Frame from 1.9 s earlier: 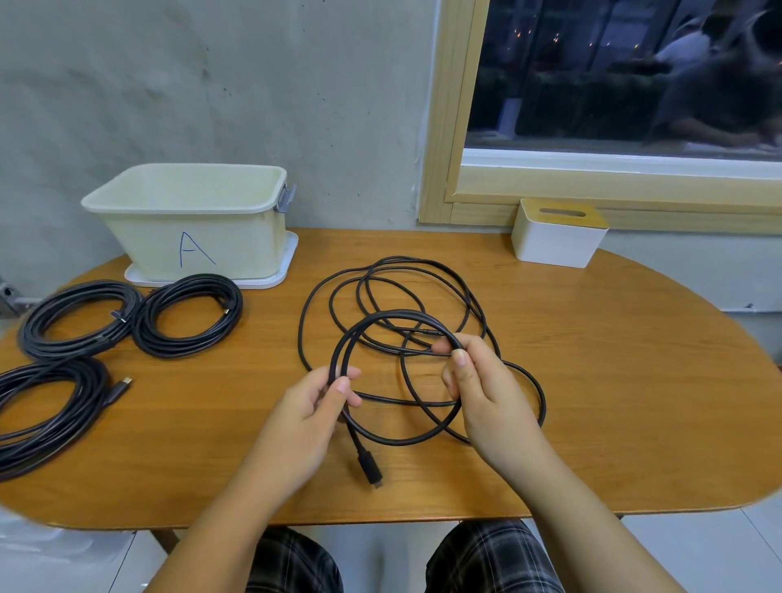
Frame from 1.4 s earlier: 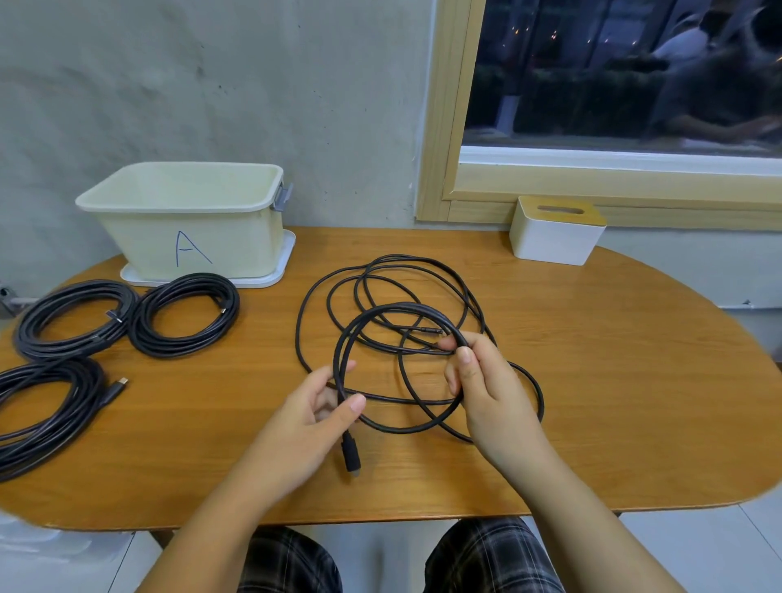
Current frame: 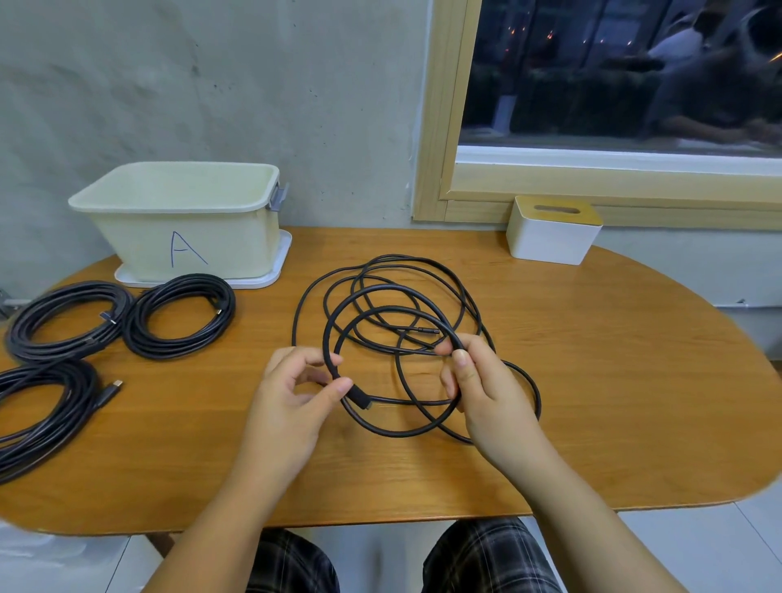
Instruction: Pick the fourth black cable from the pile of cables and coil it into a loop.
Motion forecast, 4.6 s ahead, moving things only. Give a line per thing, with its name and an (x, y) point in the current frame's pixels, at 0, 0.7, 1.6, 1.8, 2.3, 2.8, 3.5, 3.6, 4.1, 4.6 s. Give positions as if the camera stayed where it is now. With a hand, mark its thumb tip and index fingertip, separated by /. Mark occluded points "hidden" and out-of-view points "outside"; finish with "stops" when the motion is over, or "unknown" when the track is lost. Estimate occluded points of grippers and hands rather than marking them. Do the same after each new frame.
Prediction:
long black cable: (398, 350) (399, 350) (398, 354) (398, 352) (398, 351) (395, 349) (399, 368) (400, 362) (398, 351) (390, 375)
left hand: (346, 380)/(346, 358) (362, 374)/(336, 309) (376, 348)/(392, 327) (353, 345)/(377, 311) (330, 322)/(366, 313) (334, 350)/(356, 324) (381, 360)/(401, 346) (363, 342)/(380, 340) (290, 311)/(307, 293) (389, 367)/(397, 359)
right hand: (454, 345)/(430, 352) (457, 346)/(433, 354) (437, 359)/(411, 354) (436, 358)/(413, 342) (423, 368)/(395, 377) (426, 361)/(393, 358) (387, 388)/(378, 364) (387, 397)/(385, 382) (396, 387)/(380, 393) (396, 388)/(389, 386)

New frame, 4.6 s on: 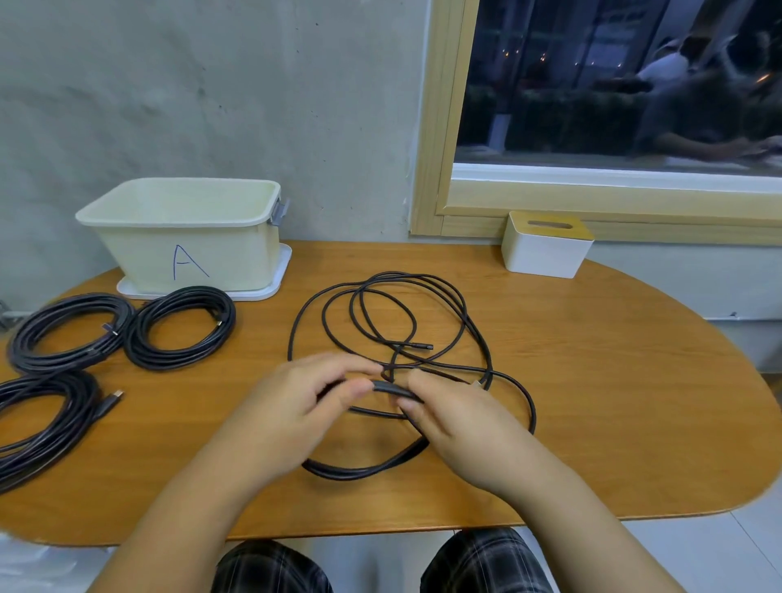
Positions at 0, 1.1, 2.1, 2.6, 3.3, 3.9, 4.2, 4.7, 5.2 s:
left hand: (386, 375)/(394, 368) (300, 307)/(334, 298) (320, 343)/(346, 344) (331, 357)/(358, 357) (354, 353)/(346, 305) (373, 364)/(353, 379) (328, 351)/(328, 369) (302, 336)/(313, 361) (331, 369)/(330, 378)
right hand: (393, 396)/(386, 395) (433, 351)/(402, 342) (392, 376)/(379, 353) (387, 375)/(378, 351) (400, 378)/(371, 338) (387, 387)/(368, 346) (397, 404)/(390, 388) (399, 410)/(376, 388) (404, 384)/(403, 412)

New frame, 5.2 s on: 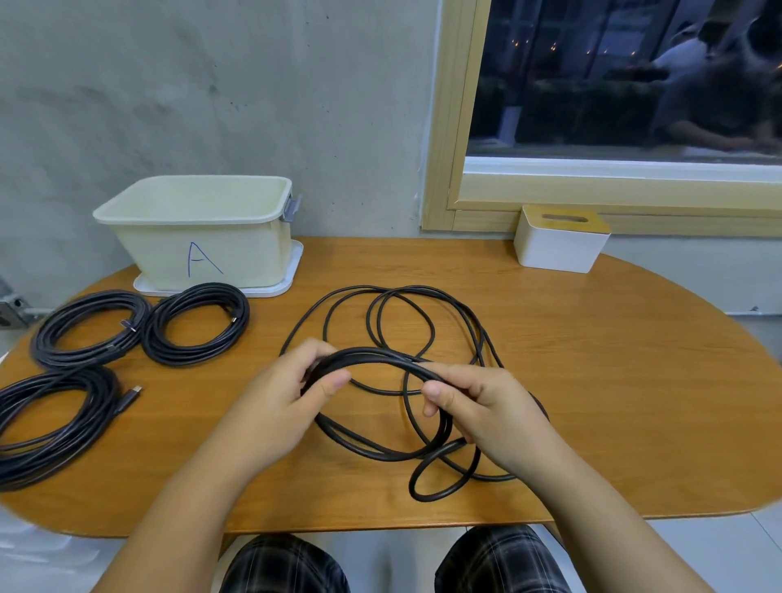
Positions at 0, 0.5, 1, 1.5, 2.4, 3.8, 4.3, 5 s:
long black cable: (401, 390) (410, 390) (407, 395) (404, 388) (406, 373) (431, 363) (400, 357) (391, 381)
left hand: (348, 366)/(347, 374) (375, 365)/(401, 333) (351, 339)/(375, 324) (407, 394)/(437, 353) (341, 298)/(363, 263) (362, 173)/(384, 139) (331, 227)/(355, 195) (397, 340)/(414, 318)
right hand: (422, 380)/(422, 409) (410, 404)/(398, 386) (439, 375)/(414, 397) (403, 390)/(396, 402) (424, 410)/(418, 415) (480, 252)/(483, 182) (426, 327)/(408, 309) (390, 351)/(376, 338)

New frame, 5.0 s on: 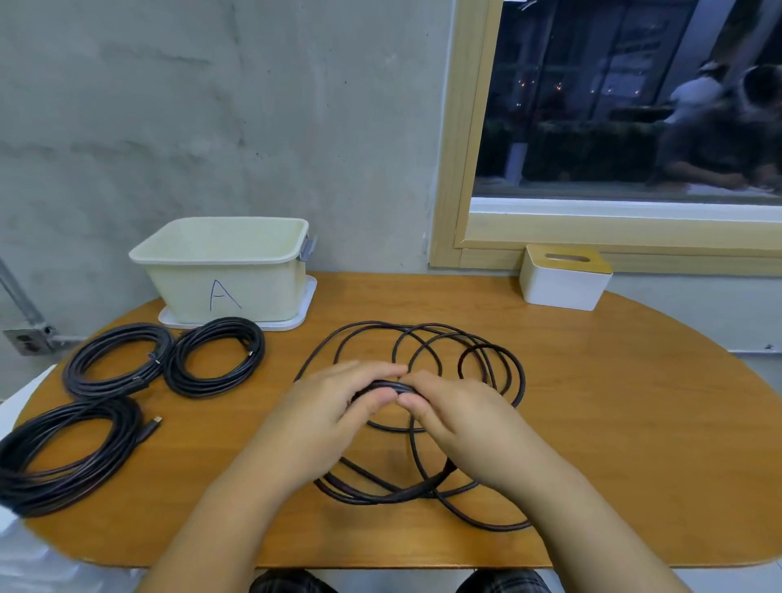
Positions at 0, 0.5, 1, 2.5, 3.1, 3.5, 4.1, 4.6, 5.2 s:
left hand: (402, 384)/(418, 363) (342, 347)/(365, 329) (328, 331)/(350, 314) (358, 367)/(381, 351) (390, 402)/(419, 354) (336, 358)/(361, 329) (366, 387)/(387, 345) (397, 414)/(421, 367) (353, 360)/(371, 321)
right hand: (396, 394)/(383, 379) (429, 375)/(434, 375) (414, 375)/(405, 379) (399, 409)/(385, 387) (389, 417)/(394, 391) (398, 422)/(406, 419) (401, 406)/(396, 398) (394, 407)/(390, 397) (424, 386)/(420, 400)

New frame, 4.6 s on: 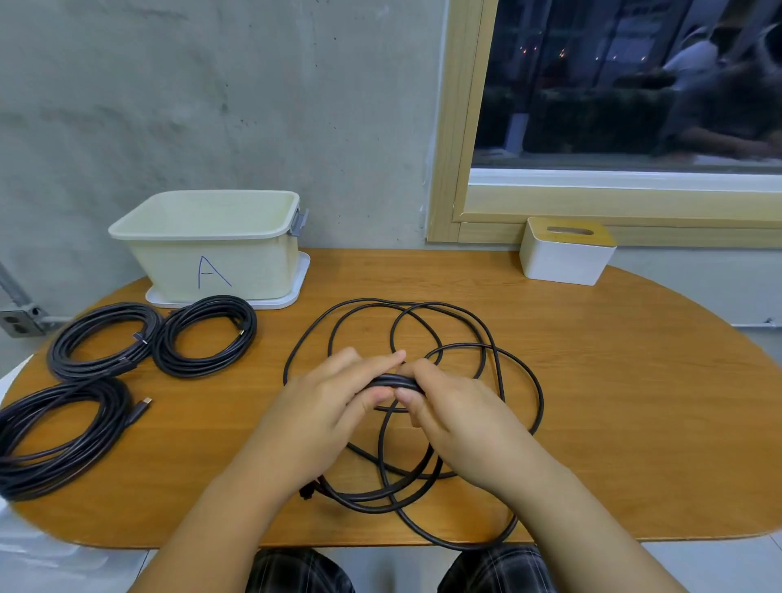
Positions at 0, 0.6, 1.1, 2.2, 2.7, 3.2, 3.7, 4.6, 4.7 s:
left hand: (392, 394)/(418, 345) (345, 338)/(362, 296) (354, 365)/(380, 310) (321, 311)/(345, 290) (338, 353)/(365, 324) (383, 372)/(407, 330) (325, 320)/(344, 290) (334, 336)/(360, 313) (337, 332)/(360, 321)
right hand: (388, 386)/(385, 375) (421, 364)/(416, 379) (427, 357)/(420, 351) (418, 368)/(398, 359) (410, 366)/(394, 334) (389, 388)/(380, 348) (407, 382)/(421, 362) (411, 363)/(407, 329) (410, 366)/(405, 334)

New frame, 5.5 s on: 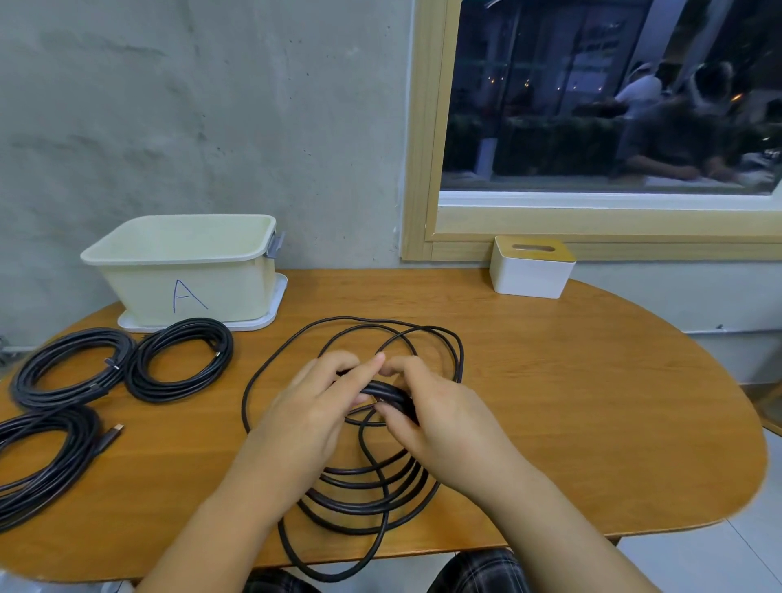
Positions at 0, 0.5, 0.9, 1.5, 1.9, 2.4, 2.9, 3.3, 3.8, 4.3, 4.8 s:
long black cable: (363, 434) (357, 426) (363, 431) (366, 427) (367, 427) (368, 439) (376, 412) (430, 378) (434, 413) (419, 416) (408, 408)
left hand: (347, 402)/(387, 349) (313, 363)/(334, 326) (344, 390)/(373, 355) (331, 364)/(361, 324) (327, 356)/(346, 314) (379, 386)/(404, 351) (338, 306)/(370, 291) (396, 269)/(423, 243) (430, 268)/(469, 248) (378, 239)/(412, 207) (342, 253)/(379, 221)
right hand: (371, 401)/(369, 361) (382, 397)/(366, 370) (373, 401)/(367, 377) (382, 406)/(378, 374) (395, 385)/(384, 383) (380, 398)/(377, 380) (408, 365)/(400, 339) (470, 290)/(454, 290) (447, 292)/(434, 275) (439, 299)/(428, 272) (447, 316)/(425, 309)

